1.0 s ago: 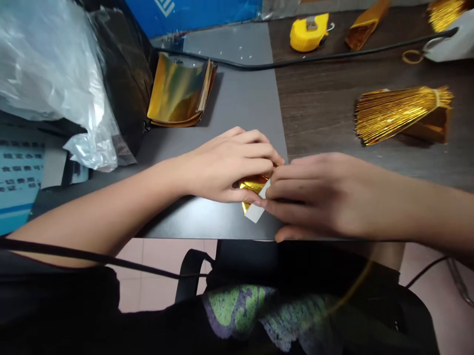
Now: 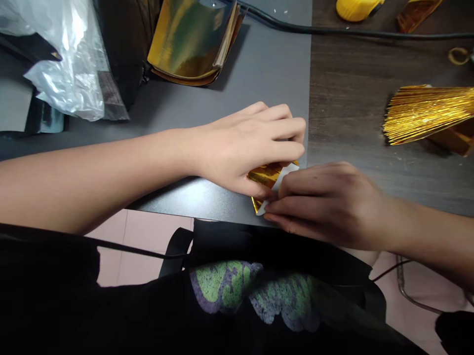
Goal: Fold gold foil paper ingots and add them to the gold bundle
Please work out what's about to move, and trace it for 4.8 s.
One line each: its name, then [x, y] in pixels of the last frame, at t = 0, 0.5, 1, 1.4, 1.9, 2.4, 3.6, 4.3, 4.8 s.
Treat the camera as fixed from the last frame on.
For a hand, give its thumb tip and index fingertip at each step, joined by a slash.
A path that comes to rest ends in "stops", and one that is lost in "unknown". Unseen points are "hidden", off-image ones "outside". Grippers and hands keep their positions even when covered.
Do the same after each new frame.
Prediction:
left hand: [272, 192]/[276, 169] [286, 209]/[269, 177] [260, 190]/[278, 174] [260, 190]/[279, 174] [260, 185]/[278, 171] [261, 189]/[280, 173] stops
right hand: [272, 217]/[274, 218] [269, 212]/[267, 213] [271, 209]/[272, 211] [269, 208]/[276, 212] [271, 215]/[267, 218] [272, 210]/[275, 215] [270, 212]/[274, 216] [268, 208]/[292, 224] [266, 208]/[283, 222]

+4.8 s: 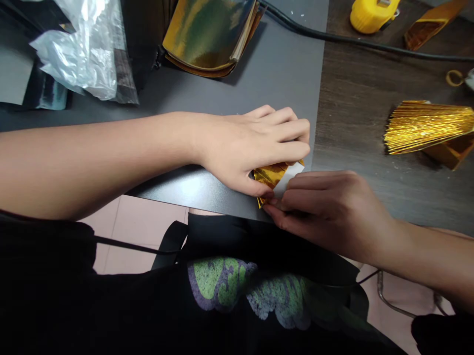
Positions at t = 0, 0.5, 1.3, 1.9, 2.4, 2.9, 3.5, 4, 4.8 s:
gold foil paper ingot: [278, 180] [278, 181] [278, 181] [274, 182] [282, 179] [282, 178] [283, 178] [286, 181] [286, 192]
left hand: [267, 188]/[285, 172] [278, 200]/[282, 170] [267, 191]/[280, 172] [268, 190]/[279, 172] [289, 194]/[268, 165] [270, 203]/[263, 193] [257, 215]/[264, 207] [252, 217]/[266, 203] [256, 219]/[264, 208]
right hand: [271, 204]/[286, 219] [270, 204]/[290, 219] [275, 224]/[281, 215] [287, 220]/[278, 215] [297, 229]/[270, 206] [294, 222]/[267, 209] [339, 160]/[325, 150] [325, 181]/[311, 181] [320, 228]/[316, 210]

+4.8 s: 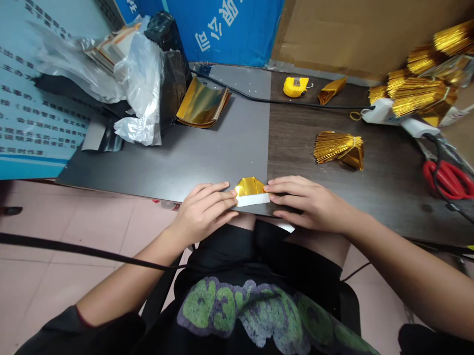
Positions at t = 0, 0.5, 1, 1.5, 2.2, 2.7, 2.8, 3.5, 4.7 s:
gold foil paper ingot: [251, 191] [250, 200] [249, 197] [252, 193] [250, 193] [251, 193] [251, 193] [252, 193] [240, 195]
left hand: [234, 212]/[236, 202] [233, 209]/[233, 207] [231, 204]/[230, 205] [234, 196]/[227, 197] [235, 192]/[223, 198] [234, 192]/[224, 197] [234, 192]/[223, 197] [233, 192]/[221, 197] [225, 185]/[218, 187]
right hand: [276, 214]/[270, 201] [270, 219]/[266, 211] [269, 211]/[267, 213] [269, 204]/[269, 207] [268, 197]/[271, 203] [267, 197]/[272, 204] [268, 197]/[272, 203] [271, 196]/[276, 204] [235, 216]/[240, 190]

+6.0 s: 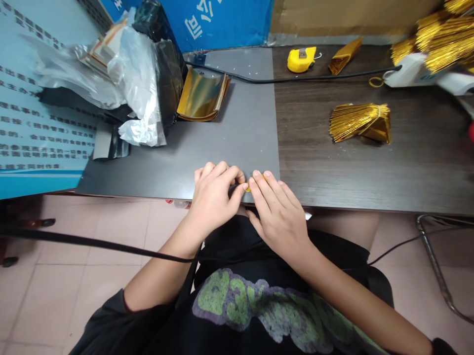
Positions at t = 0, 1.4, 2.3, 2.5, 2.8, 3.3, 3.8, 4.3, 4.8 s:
gold foil paper ingot: [250, 187] [261, 183] [268, 189] [274, 206] [313, 173] [331, 118] [312, 131] hidden hidden
rubber-banded bundle of gold ingots: [360, 122] [360, 122] [360, 122] [360, 122] [360, 122] [354, 120] [322, 126] [289, 117] [290, 117]
left hand: [243, 184]/[241, 186] [257, 202]/[249, 184] [258, 205]/[264, 190] [253, 207]/[269, 202] [295, 177]/[300, 162] [345, 120]/[326, 98] [298, 140]/[299, 139] [282, 123]/[273, 128] [283, 123]/[274, 129]
right hand: [250, 206]/[249, 182] [263, 213]/[266, 188] [280, 205]/[277, 200] [292, 214]/[283, 215] [330, 173]/[330, 183] [352, 141]/[373, 107] [330, 128]/[331, 108] [296, 119]/[288, 90] [302, 117]/[304, 105]

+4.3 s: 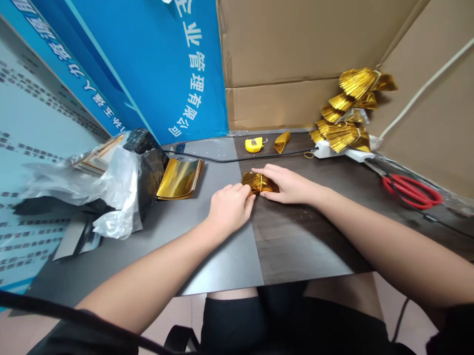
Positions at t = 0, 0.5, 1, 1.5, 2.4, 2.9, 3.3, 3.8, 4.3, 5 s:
rubber-banded bundle of gold ingots: [258, 183] [259, 183] [257, 184] [257, 184] [257, 183] [257, 175] [261, 171] [256, 179] [260, 175] [253, 181]
left hand: [251, 196]/[244, 199] [251, 196]/[245, 201] [248, 194]/[243, 197] [251, 192]/[243, 196] [251, 191]/[245, 195] [263, 192]/[256, 196] [255, 186]/[251, 185] [256, 185]/[252, 189] [247, 183]/[253, 185] [280, 218]/[284, 199]
right hand: [261, 191]/[250, 171] [265, 190]/[263, 182] [262, 192]/[265, 189] [263, 194]/[264, 183] [263, 193]/[264, 180] [263, 183]/[269, 166] [266, 175]/[273, 162] [260, 183]/[263, 171] [266, 179]/[272, 163] [264, 194]/[267, 174]

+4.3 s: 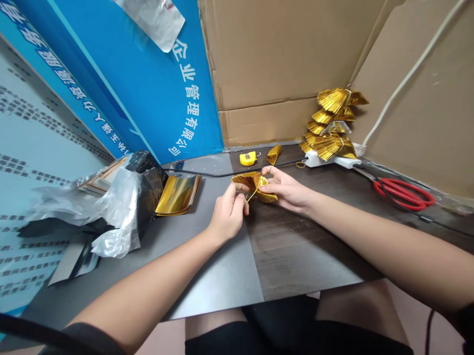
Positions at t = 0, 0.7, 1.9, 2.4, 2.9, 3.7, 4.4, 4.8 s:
rubber-banded bundle of gold ingots: [255, 186] [248, 192] [245, 193] [247, 191] [249, 187] [247, 193] [247, 196] [251, 192]
left hand: [241, 194]/[247, 196] [272, 226]/[273, 206] [261, 215]/[268, 200] [258, 211]/[267, 201] [253, 206]/[252, 201] [242, 195]/[239, 184] [210, 184]/[214, 176] [218, 186]/[215, 174]
right hand: [258, 189]/[263, 174] [256, 204]/[259, 185] [253, 201]/[239, 186] [253, 199]/[244, 175] [255, 193]/[245, 175] [255, 200]/[243, 189] [255, 202]/[243, 179] [257, 196]/[243, 178]

